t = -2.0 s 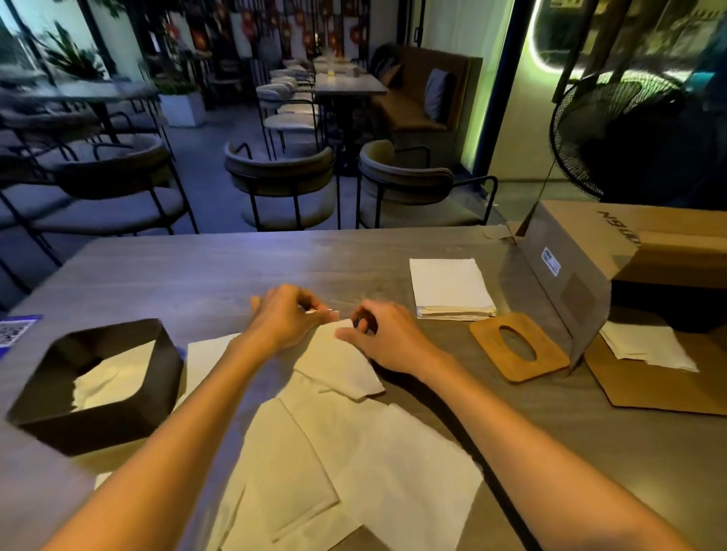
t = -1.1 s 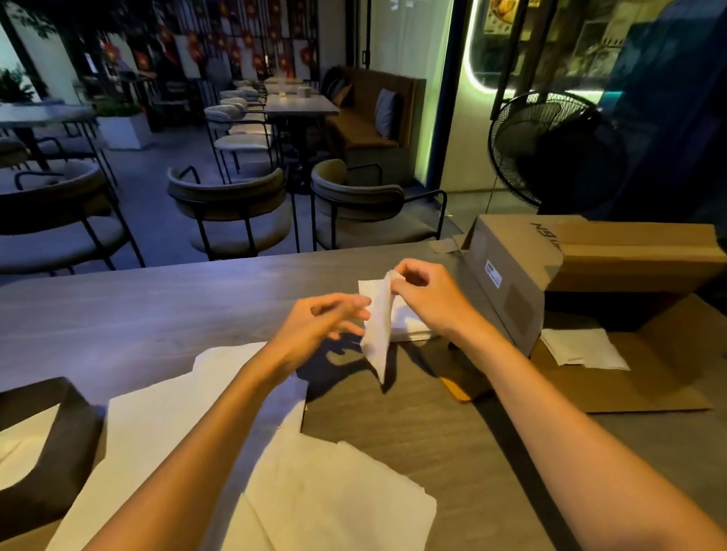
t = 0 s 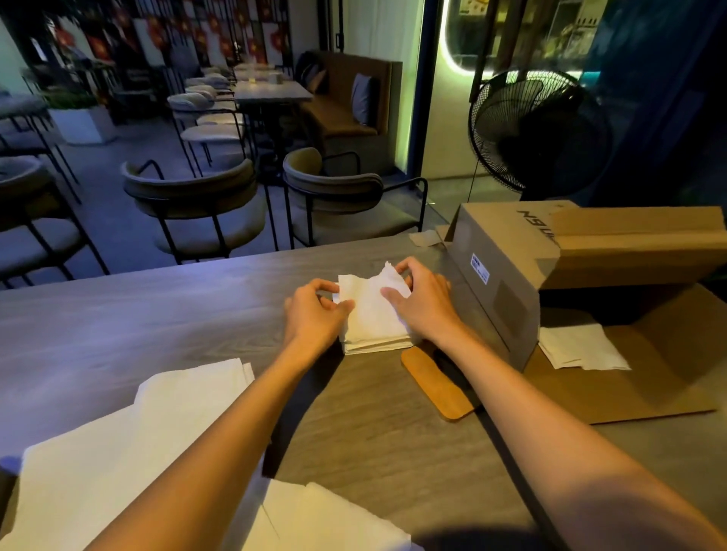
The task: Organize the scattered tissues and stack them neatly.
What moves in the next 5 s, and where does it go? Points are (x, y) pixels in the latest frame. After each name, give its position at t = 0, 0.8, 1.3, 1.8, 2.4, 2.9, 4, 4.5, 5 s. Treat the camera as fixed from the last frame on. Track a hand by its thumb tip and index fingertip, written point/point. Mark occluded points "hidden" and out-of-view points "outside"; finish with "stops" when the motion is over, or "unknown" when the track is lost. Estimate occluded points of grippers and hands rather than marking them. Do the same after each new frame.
white tissue: (373, 304) (371, 327) (371, 327) hidden hidden hidden hidden hidden hidden
white tissue: hidden (208, 424) (216, 374) (351, 296) (369, 312) (373, 323) hidden hidden hidden
white tissue: (341, 523) (341, 523) (341, 523) (341, 523) (341, 523) (341, 523) (322, 363) (368, 295) (356, 328)
left hand: (350, 299)/(340, 288) (215, 389)/(200, 393) (242, 398)/(222, 374) (326, 310)/(329, 327) (336, 328)/(328, 321) (299, 462)/(296, 458) (304, 367)/(299, 348) (353, 307)/(340, 298) (326, 352)/(312, 359)
right hand: (379, 288)/(390, 275) (220, 412)/(250, 390) (244, 328)/(258, 330) (386, 279)/(388, 285) (396, 294)/(403, 282) (313, 365)/(323, 365) (355, 338)/(356, 322) (397, 282)/(400, 284) (362, 291)/(373, 279)

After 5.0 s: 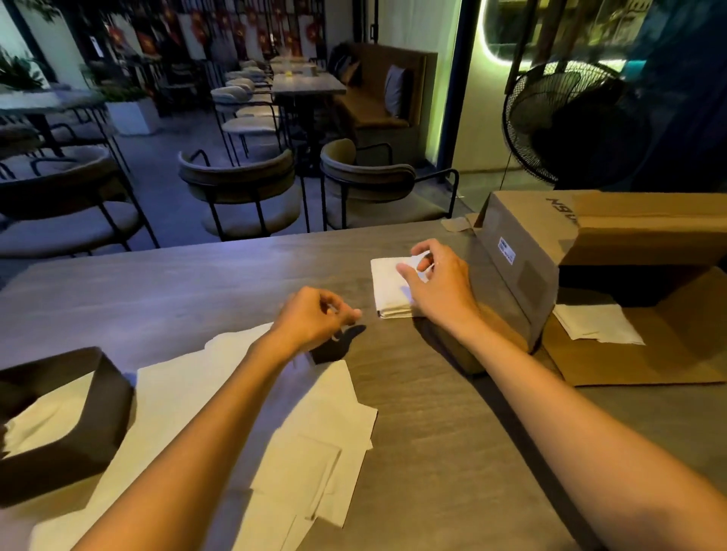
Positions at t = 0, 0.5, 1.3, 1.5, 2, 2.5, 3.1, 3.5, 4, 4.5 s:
white tissue: hidden (302, 410) (363, 285) (384, 260) (406, 277) (408, 279) hidden hidden hidden hidden
white tissue: hidden hidden (351, 395) (351, 395) (351, 395) (344, 390) (335, 287) (402, 259) (409, 279) (409, 279)
white tissue: hidden hidden (313, 409) (313, 409) (313, 409) (313, 409) (313, 409) (313, 409) (313, 409) (292, 397)
left hand: (369, 311)/(357, 317) (329, 359)/(315, 361) (352, 311)/(343, 296) (363, 271)/(362, 273) (392, 282)/(373, 262) (341, 354)/(331, 349) (327, 301)/(327, 308) (377, 263)/(371, 263) (377, 291)/(368, 280) (294, 390)/(290, 383)
right hand: (400, 263)/(410, 253) (324, 349)/(339, 349) (393, 259)/(391, 277) (410, 245)/(409, 264) (423, 268)/(431, 257) (345, 332)/(357, 325) (367, 260)/(367, 265) (430, 257)/(430, 264) (428, 278)/(450, 254) (304, 384)/(317, 382)

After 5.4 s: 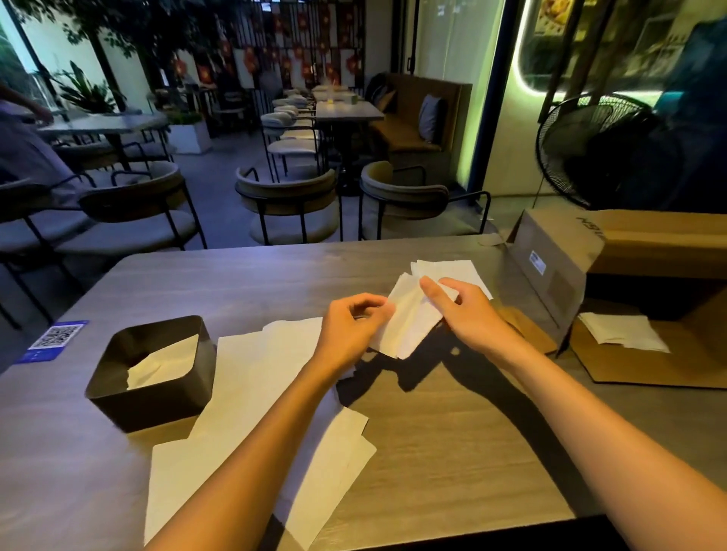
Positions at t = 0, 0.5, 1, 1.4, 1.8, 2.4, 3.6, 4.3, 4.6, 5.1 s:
white tissue: (407, 315) (443, 276) (447, 282) (455, 280) (455, 280) (455, 280) (455, 280) hidden hidden hidden
white tissue: hidden hidden hidden hidden (288, 342) (304, 332) (383, 283) (447, 276) stops
left hand: (391, 306)/(391, 299) (418, 274)/(417, 273) (431, 277)/(412, 274) (341, 311)/(328, 320) (303, 341)/(298, 328) (303, 323)/(297, 319) (377, 267)/(357, 244) (431, 275)/(414, 263) (408, 284)/(399, 282) (348, 334)/(338, 341)
right hand: (424, 277)/(420, 299) (467, 266)/(470, 258) (465, 279)/(475, 261) (365, 321)/(369, 311) (333, 347)/(343, 350) (365, 340)/(370, 343) (403, 272)/(397, 268) (466, 269)/(471, 258) (461, 269)/(473, 254) (361, 346)/(371, 340)

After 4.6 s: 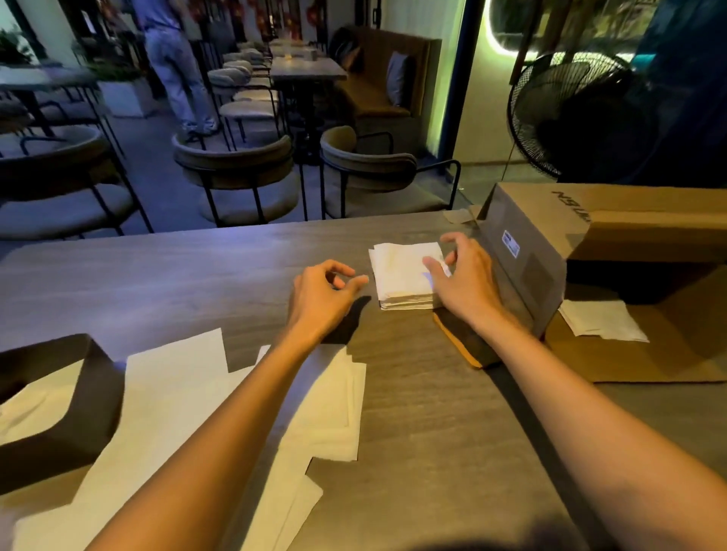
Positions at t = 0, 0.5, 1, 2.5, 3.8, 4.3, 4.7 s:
white tissue: (315, 386) (301, 383) (352, 297) (413, 272) (413, 272) hidden hidden
white tissue: hidden hidden (311, 406) (303, 403) (316, 302) (364, 273) (409, 255)
left hand: (365, 277)/(355, 274) (290, 344)/(279, 352) (326, 298)/(320, 285) (314, 365)/(300, 359) (298, 277)/(295, 309) (347, 274)/(345, 261) (392, 258)/(379, 246)
right hand: (427, 256)/(440, 237) (307, 356)/(321, 347) (376, 270)/(372, 260) (321, 348)/(336, 338) (353, 297)/(351, 291) (397, 262)/(389, 270) (435, 245)/(432, 253)

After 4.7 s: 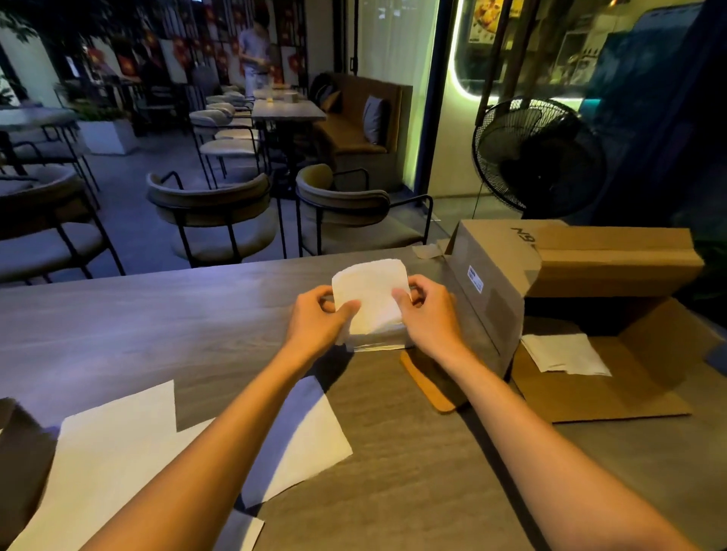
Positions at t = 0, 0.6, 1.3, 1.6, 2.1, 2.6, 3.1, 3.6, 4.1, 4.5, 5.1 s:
white tissue: (371, 295) (369, 310) hidden hidden hidden hidden hidden hidden hidden hidden hidden
white tissue: (298, 441) (298, 441) (333, 317) (371, 291) (363, 319) (363, 319) (363, 319) hidden hidden hidden hidden
white tissue: outside outside outside outside outside outside (227, 462) (326, 315) (365, 310) (306, 368) (306, 368)
white tissue: hidden hidden hidden hidden hidden hidden (259, 500) (259, 500) (259, 500) (259, 500) (262, 478)
left hand: (354, 299)/(342, 286) (322, 340)/(304, 338) (315, 335)/(308, 319) (347, 294)/(339, 286) (325, 322)/(317, 324) (179, 458)/(179, 452) (185, 431)/(191, 406) (316, 312)/(317, 328) (354, 304)/(338, 286) (282, 360)/(282, 359) (215, 423)/(223, 418)
right hand: (397, 285)/(395, 292) (383, 304)/(393, 287) (358, 296)/(357, 304) (387, 282)/(389, 281) (372, 290)/(382, 268) (174, 535)/(210, 507) (267, 386)/(277, 386) (373, 281)/(380, 287) (396, 292)/(407, 292) (335, 315)/(353, 312) (261, 420)/(279, 426)

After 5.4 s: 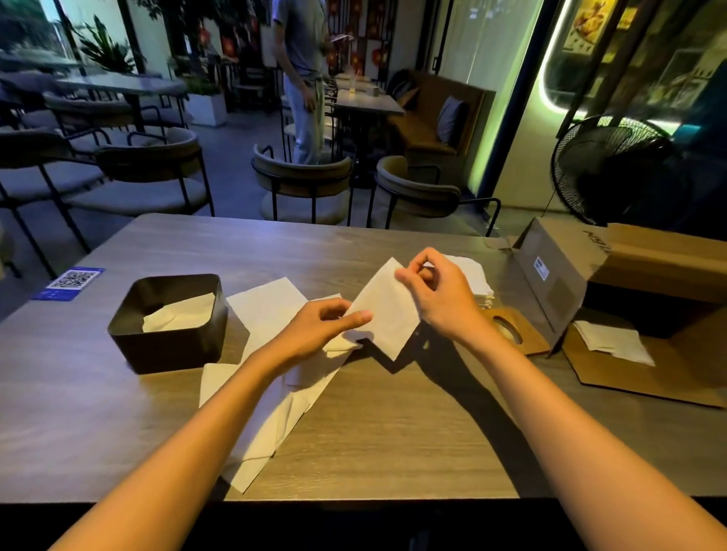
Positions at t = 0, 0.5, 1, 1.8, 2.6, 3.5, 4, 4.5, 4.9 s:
white tissue: (384, 308) (440, 247) (451, 273) (453, 271) hidden hidden hidden hidden hidden
white tissue: hidden hidden hidden (317, 322) (423, 241) (450, 268) (450, 268) hidden hidden
white tissue: hidden hidden hidden hidden hidden hidden (311, 330) (416, 252) (450, 263)
left hand: (369, 314)/(368, 312) (421, 240)/(418, 235) (433, 268)/(419, 254) (314, 325)/(314, 316) (404, 242)/(403, 258) (423, 266)/(407, 248) (296, 320)/(284, 307) (401, 256)/(404, 263) (437, 261)/(427, 254)
right hand: (397, 268)/(406, 274) (466, 235)/(472, 247) (474, 272)/(482, 281) (331, 317)/(336, 324) (456, 241)/(460, 250) (459, 259)/(467, 257) (323, 314)/(330, 321) (443, 234)/(444, 242) (472, 252)/(473, 258)

